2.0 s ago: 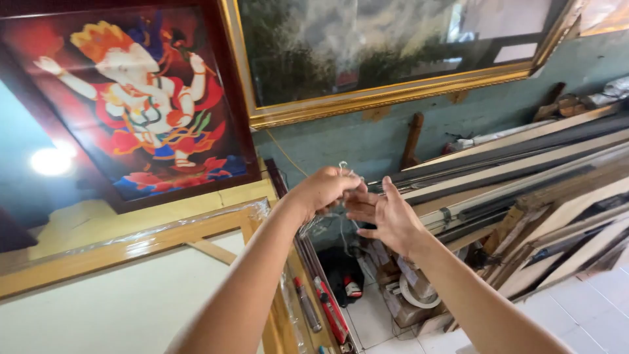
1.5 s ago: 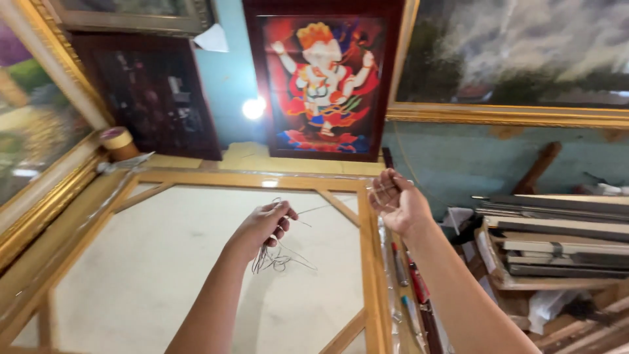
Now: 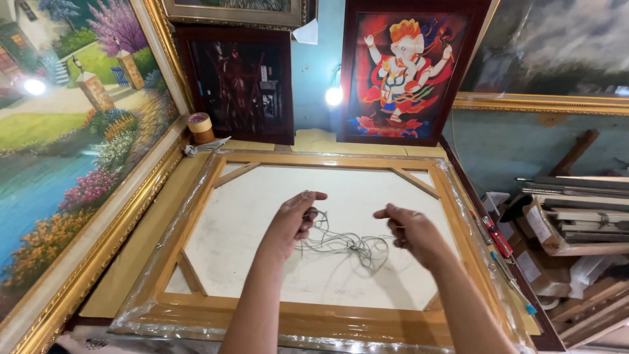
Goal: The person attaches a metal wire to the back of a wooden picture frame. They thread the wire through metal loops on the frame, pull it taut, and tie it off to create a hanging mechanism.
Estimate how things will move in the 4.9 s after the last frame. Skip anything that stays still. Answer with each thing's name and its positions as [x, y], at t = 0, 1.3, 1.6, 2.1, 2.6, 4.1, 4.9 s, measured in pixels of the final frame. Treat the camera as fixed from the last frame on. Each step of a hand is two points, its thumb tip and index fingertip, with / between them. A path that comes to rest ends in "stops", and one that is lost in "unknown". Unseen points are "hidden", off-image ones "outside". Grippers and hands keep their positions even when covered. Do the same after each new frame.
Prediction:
thin metal wire: [349, 246] [362, 258] [364, 252] [359, 250] [356, 258] [352, 260] [395, 247]
left hand: [313, 193]/[323, 196] [365, 216]/[384, 218] [339, 200]/[345, 209] [356, 208]/[375, 210] [348, 216]/[348, 195] [364, 243]/[363, 236] [421, 219]/[420, 226]
right hand: [390, 208]/[377, 217] [378, 246]/[378, 256] [380, 237]/[377, 266] [363, 221]/[359, 217] [355, 228]/[351, 227] [366, 248]/[366, 252] [494, 236]/[499, 234]

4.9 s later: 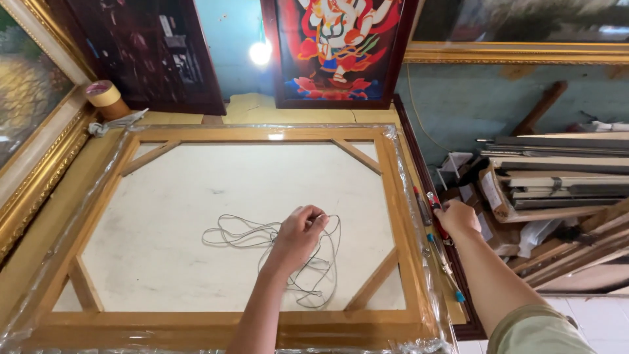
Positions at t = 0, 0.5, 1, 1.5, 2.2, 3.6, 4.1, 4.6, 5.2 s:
thin metal wire: [295, 254] [290, 244] [266, 243] [243, 248] [257, 249] [282, 241] [258, 245] [244, 251] [186, 253]
red utility knife: [438, 211] [420, 186] [290, 211] [267, 191] [408, 183] [433, 200] [430, 219] [430, 219] hidden
left hand: [327, 218]/[329, 224] [280, 202]/[288, 208] [248, 191]/[254, 195] [254, 193]/[261, 205] [256, 207]/[258, 218] [352, 212]/[359, 209] [294, 217]/[301, 212] [175, 225]/[180, 222] [20, 260]/[24, 256]
right hand: [437, 213]/[444, 209] [417, 185]/[419, 184] [292, 221]/[295, 225] [266, 202]/[280, 190] [400, 181]/[412, 190] [431, 202]/[428, 198] [296, 202]/[290, 200] [184, 226]/[190, 228] [37, 254]/[47, 248]

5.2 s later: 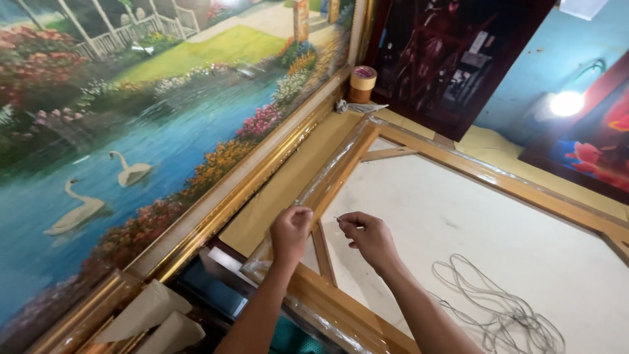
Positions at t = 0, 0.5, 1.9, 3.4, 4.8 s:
thin metal wire: [496, 313] [465, 292] [444, 275] [463, 278] [432, 267]
left hand: [309, 215]/[310, 213] [301, 211]/[301, 213] [292, 199]/[291, 201] [394, 241]/[392, 244] [241, 170]/[243, 173]
right hand: [342, 225]/[340, 220] [313, 210]/[319, 198] [305, 206]/[307, 197] [460, 277]/[460, 279] [307, 211]/[309, 207]

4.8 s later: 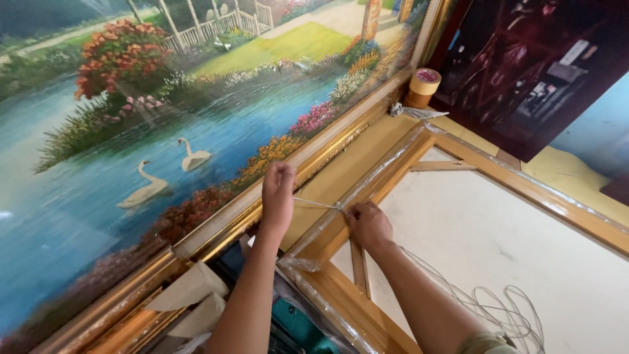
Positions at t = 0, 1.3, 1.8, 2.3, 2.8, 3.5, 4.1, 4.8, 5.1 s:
thin metal wire: [482, 305] [478, 318] [503, 325] [500, 331] [415, 296] [483, 291] [525, 319] [501, 326] [476, 306]
left hand: [292, 171]/[293, 174] [527, 303]/[525, 305] [543, 338]/[547, 342] outside [367, 298]/[371, 300] [490, 263]/[490, 268] outside [473, 334]/[476, 335] [454, 316]/[455, 317]
right hand: [348, 217]/[351, 214] [523, 311]/[535, 309] [570, 319]/[560, 321] outside [428, 279]/[417, 270] outside outside outside [471, 289]/[467, 298]

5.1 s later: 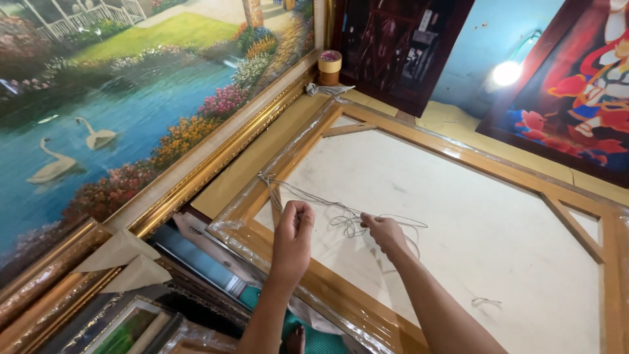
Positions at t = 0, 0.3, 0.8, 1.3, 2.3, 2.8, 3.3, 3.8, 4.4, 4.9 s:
thin metal wire: [352, 218] [347, 200] [403, 203] [408, 205] [358, 203] [358, 215] [397, 212] [449, 220] [451, 224] [410, 201]
left hand: [309, 213]/[312, 215] [310, 198]/[313, 202] [355, 178]/[359, 185] [364, 188]/[367, 193] [427, 236]/[407, 211] [439, 240]/[425, 229] [384, 202]/[392, 220] [367, 169]/[370, 169] [400, 116]/[419, 118] [534, 255]/[536, 235]
right hand: [363, 215]/[365, 225] [384, 204]/[382, 207] [544, 216]/[552, 229] [553, 209]/[559, 227] [461, 246]/[457, 205] [441, 240]/[439, 215] [568, 203]/[558, 203] outside [543, 296]/[536, 277] [565, 189]/[553, 182]

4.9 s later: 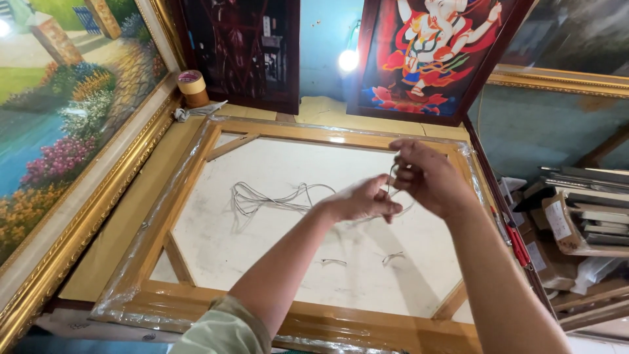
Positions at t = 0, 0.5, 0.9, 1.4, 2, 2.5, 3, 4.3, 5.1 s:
thin metal wire: [295, 202] [292, 197] [305, 199] [283, 213] [320, 210] [299, 239] [278, 203] [265, 213] [269, 217]
left hand: [403, 210]/[402, 191] [268, 180]/[269, 191] [296, 175]/[299, 179] [241, 181]/[243, 185] [130, 190]/[140, 186] [158, 191]/[147, 176] [292, 134]/[292, 149] [177, 119]/[178, 134] [215, 157]/[219, 174]
right hand: [402, 150]/[394, 147] [481, 193]/[480, 194] [344, 216]/[335, 197] [392, 190]/[384, 197] [535, 195]/[530, 173] [486, 168]/[478, 159] [438, 123]/[442, 143] [298, 201]/[294, 203] [409, 179]/[400, 189]

